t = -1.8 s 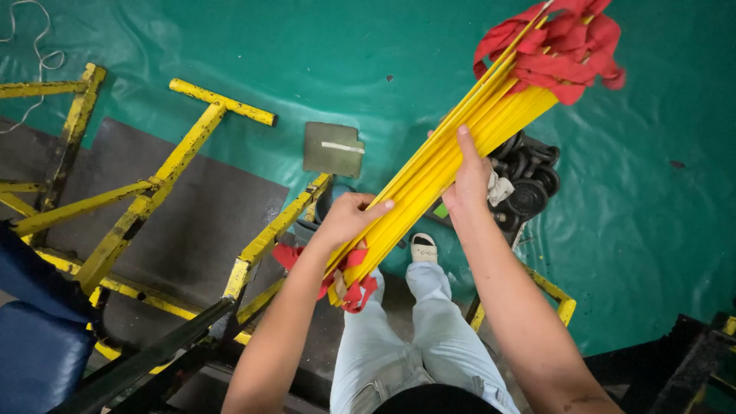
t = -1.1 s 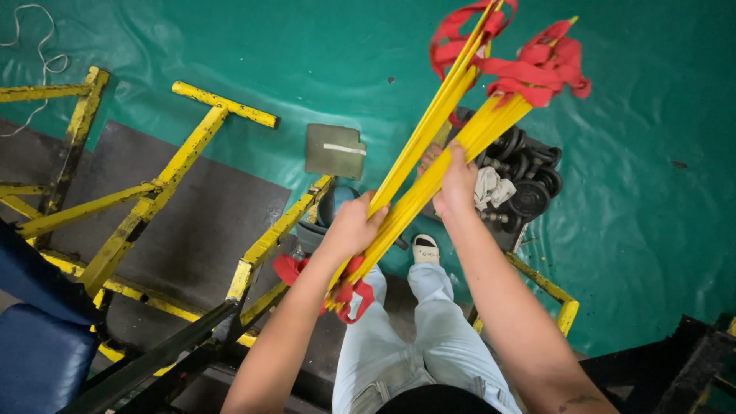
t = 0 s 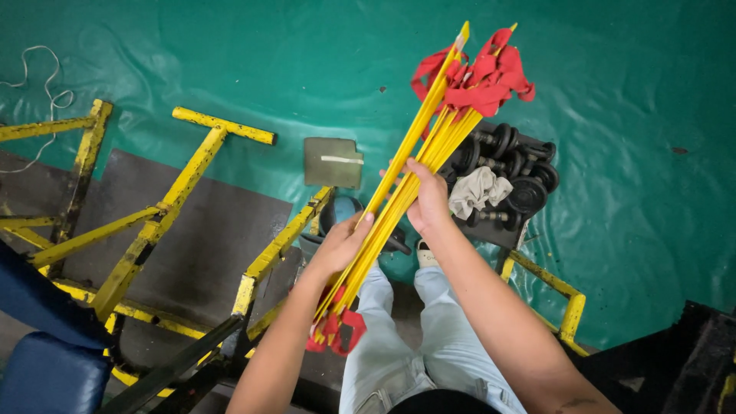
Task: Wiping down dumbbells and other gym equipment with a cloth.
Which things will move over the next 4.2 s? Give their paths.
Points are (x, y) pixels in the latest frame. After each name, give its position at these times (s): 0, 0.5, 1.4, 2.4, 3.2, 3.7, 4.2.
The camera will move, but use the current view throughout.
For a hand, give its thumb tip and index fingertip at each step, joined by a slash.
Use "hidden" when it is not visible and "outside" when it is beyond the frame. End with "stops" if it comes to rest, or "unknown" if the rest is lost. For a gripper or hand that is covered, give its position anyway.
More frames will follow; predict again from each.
folded yellow agility ladder with red straps: (406, 186) (406, 190) (416, 214) (399, 357) outside outside outside
left hand: (370, 216)/(370, 214) (390, 262)/(385, 230) (395, 278)/(381, 261) outside/(395, 410) outside outside outside
right hand: (412, 162)/(402, 158) (406, 166)/(406, 161) (405, 193)/(413, 190) (383, 317)/(383, 318) outside outside outside

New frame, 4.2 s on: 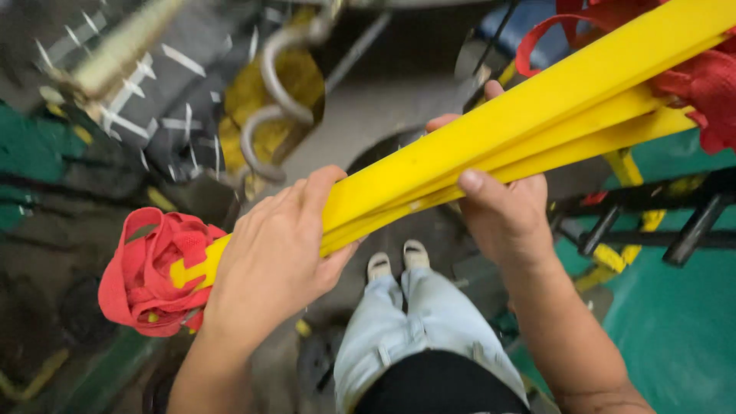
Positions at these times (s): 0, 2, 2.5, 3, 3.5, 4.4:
folded yellow agility ladder with red straps: (437, 167) outside outside outside outside outside
left hand: (354, 241)/(334, 172) (293, 65)/outside outside outside outside (448, 204)/(523, 129)

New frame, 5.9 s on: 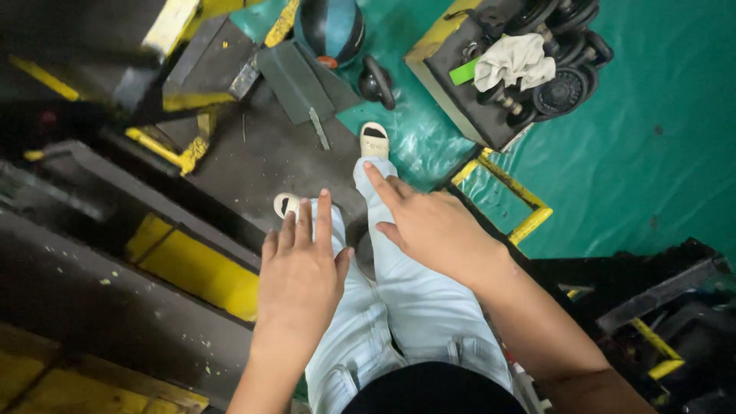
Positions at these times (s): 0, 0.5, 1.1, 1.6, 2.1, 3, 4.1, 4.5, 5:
off-white cloth: (513, 62) (513, 62) (513, 62) (513, 62) (378, 55) (327, 63) (299, 79) (367, 42) (431, 91)
left hand: (348, 253)/(319, 195) (381, 133)/(356, 71) (352, 51)/outside (402, 41)/outside outside/(400, 2) outside (284, 29)/(285, 20) (447, 6)/outside (500, 17)/(497, 10)
right hand: (383, 230)/(374, 162) (422, 108)/(420, 46) (411, 48)/(422, 2) (441, 31)/(438, 33) (477, 15)/(447, 2) (401, 11)/(397, 21) (336, 31)/(325, 18) outside (510, 28)/(497, 24)

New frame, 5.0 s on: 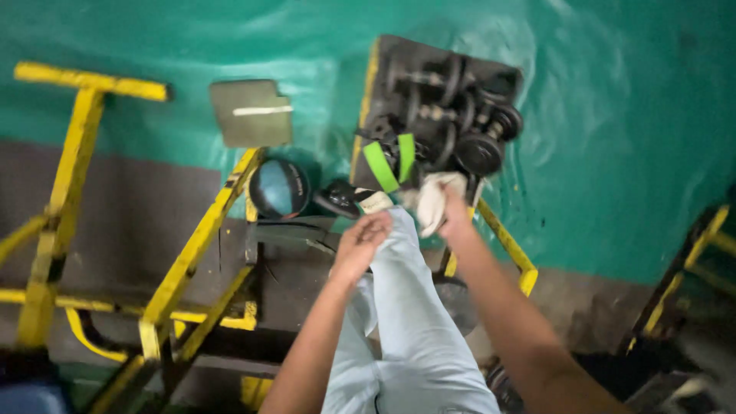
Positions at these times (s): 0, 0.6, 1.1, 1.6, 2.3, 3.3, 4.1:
off-white cloth: (437, 201) (505, 121) (539, 121) (409, 234) (328, 268) (335, 301) (372, 308)
black plate dumbbell: hidden (523, 86) (539, 87) (383, 192) (285, 306) (235, 384) (221, 392)
left hand: (387, 231)/(387, 218) (406, 183)/(401, 175) (379, 190)/(375, 181) (384, 172)/(400, 187) (313, 277)/(295, 273) (281, 336)/(275, 331) (280, 339)/(275, 339)
right hand: (449, 179)/(434, 179) (499, 116)/(518, 105) (530, 115)/(549, 103) (409, 234)/(402, 212) (324, 271)/(316, 242) (308, 293)/(287, 267) (343, 283)/(329, 275)

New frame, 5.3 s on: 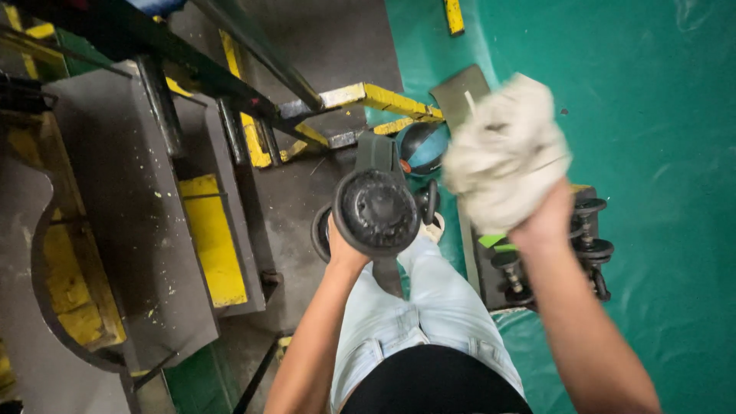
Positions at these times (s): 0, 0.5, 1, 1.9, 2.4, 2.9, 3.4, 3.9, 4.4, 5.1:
off-white cloth: (506, 155) (365, 160) (358, 226) (371, 239) (317, 263) (221, 301) (211, 313) (186, 314) (184, 323) (187, 313)
black plate dumbbell: (360, 224) (343, 232) (329, 246) (346, 266) (295, 287) (231, 310) (205, 318) (174, 341) (165, 361) (162, 358)
left hand: (388, 222)/(372, 196) (366, 227)/(338, 199) (321, 229)/(317, 216) (330, 256)/(327, 250) (261, 277)/(261, 270) (212, 298)/(202, 295) (190, 310)/(190, 312) (166, 335)/(161, 336) (169, 350)/(165, 356) (163, 343)/(144, 362)
right hand: (536, 154)/(507, 140) (372, 163)/(378, 146) (370, 246)/(354, 224) (366, 241)/(363, 226) (308, 229)/(306, 239) (214, 288)/(209, 284) (199, 319)/(190, 290) (172, 333)/(171, 309) (161, 349)/(160, 326) (177, 322)/(176, 314)

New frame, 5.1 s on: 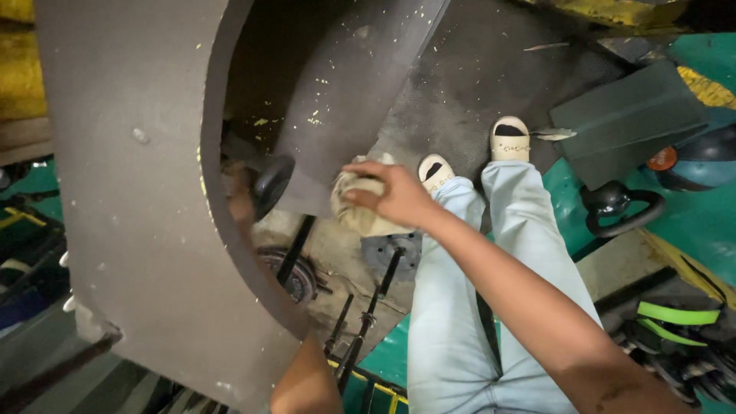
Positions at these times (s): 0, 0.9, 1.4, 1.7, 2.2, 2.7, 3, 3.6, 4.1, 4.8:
off-white cloth: (366, 199) (447, 232) (498, 229) (583, 269) (695, 291) outside outside outside (702, 326) (650, 324)
black plate dumbbell: (244, 173) (255, 170) (293, 143) (293, 143) (293, 143) (293, 143) hidden hidden hidden hidden
small black plate dumbbell: hidden hidden hidden hidden hidden outside outside outside (706, 341) (672, 344)
left hand: (270, 171)/(224, 171) (287, 187)/(233, 168) (352, 199)/(283, 175) (490, 207)/(464, 146) outside outside outside outside outside (725, 359)/(716, 356)
right hand: (346, 204)/(341, 176) (432, 225)/(427, 197) (487, 218)/(488, 194) (588, 246)/(581, 224) outside/(727, 259) outside outside outside (714, 337)/(697, 329) (656, 327)/(659, 319)

